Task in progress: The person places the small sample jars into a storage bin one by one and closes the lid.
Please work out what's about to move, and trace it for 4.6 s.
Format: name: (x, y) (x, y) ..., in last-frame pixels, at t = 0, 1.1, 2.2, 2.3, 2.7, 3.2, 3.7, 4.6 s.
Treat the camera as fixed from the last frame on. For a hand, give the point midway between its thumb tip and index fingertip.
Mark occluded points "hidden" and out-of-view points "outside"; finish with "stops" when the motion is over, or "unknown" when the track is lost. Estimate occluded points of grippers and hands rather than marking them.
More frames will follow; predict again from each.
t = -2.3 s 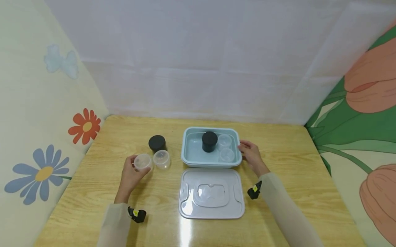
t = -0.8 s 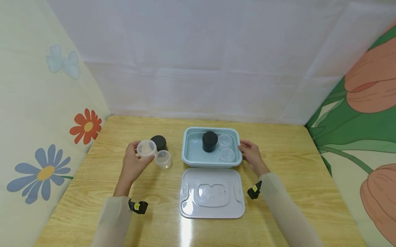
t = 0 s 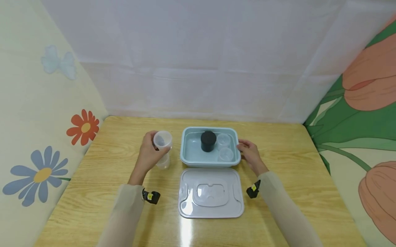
small clear plastic jar: (163, 141) (194, 142) (206, 149) (206, 150) (208, 151) (209, 151) (210, 154) (210, 155)
left hand: (157, 140) (187, 142) (199, 151) (199, 151) (202, 152) (202, 153) (200, 154) (196, 148)

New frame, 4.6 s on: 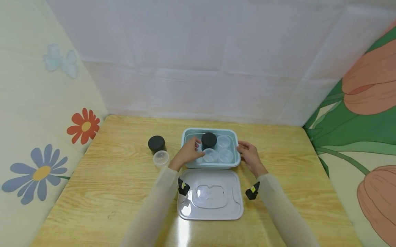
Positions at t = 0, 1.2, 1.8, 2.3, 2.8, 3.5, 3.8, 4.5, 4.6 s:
left hand: (196, 148) (165, 149) (152, 154) (153, 157) (153, 159) (153, 159) (154, 159) (156, 157) (157, 156)

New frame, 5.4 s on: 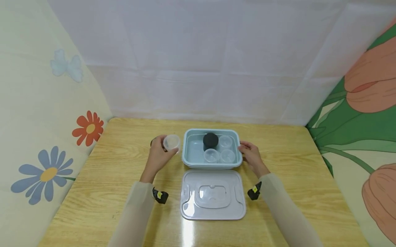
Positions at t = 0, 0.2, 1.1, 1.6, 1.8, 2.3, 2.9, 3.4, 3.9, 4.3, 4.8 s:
small clear plastic jar: (172, 143) (175, 141) (193, 135) (194, 136) (194, 136) (194, 139) (196, 142) stops
left hand: (166, 143) (169, 140) (187, 133) (187, 134) (187, 135) (187, 137) (186, 138) (177, 135) (165, 135) (156, 137) (154, 139)

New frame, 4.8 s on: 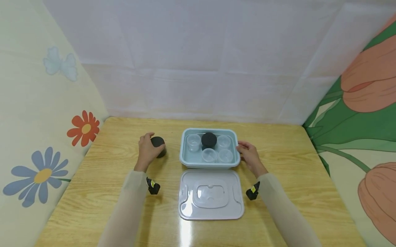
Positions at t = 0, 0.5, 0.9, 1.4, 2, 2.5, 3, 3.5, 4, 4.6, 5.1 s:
small black jar: (158, 146) (158, 146) (157, 146) (158, 145) (159, 143) (163, 138) (169, 134) (177, 134) (186, 138) (191, 144) (191, 147)

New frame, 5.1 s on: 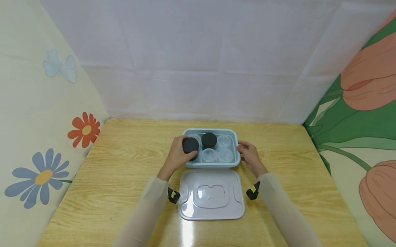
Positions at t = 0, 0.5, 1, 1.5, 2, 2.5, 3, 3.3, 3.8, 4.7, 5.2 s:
left hand: (185, 144) (186, 146) (186, 147) (183, 147) (174, 148) (168, 153) (166, 158) (167, 165) (166, 184) (173, 204) (174, 208)
right hand: (231, 144) (231, 144) (230, 144) (230, 144) (237, 147) (235, 154) (235, 156) (235, 160) (233, 163) (231, 168) (230, 172)

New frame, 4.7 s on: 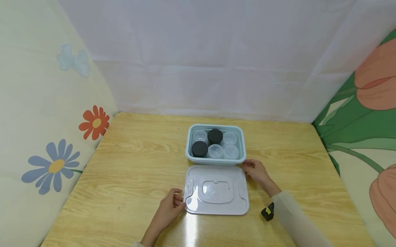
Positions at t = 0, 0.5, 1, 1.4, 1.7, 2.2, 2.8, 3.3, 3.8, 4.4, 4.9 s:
white plastic bin lid: (217, 191) (216, 192) (214, 193) (213, 194) (211, 194) (211, 191) (209, 181) (210, 168) (214, 155) (219, 140) (219, 136)
left hand: (178, 198) (179, 202) (177, 206) (173, 207) (171, 208) (167, 204) (163, 184) (163, 159) (168, 143) (177, 125) (182, 122)
right hand: (236, 166) (235, 169) (233, 172) (234, 174) (234, 173) (235, 171) (238, 167) (239, 167) (241, 165) (243, 159) (243, 156)

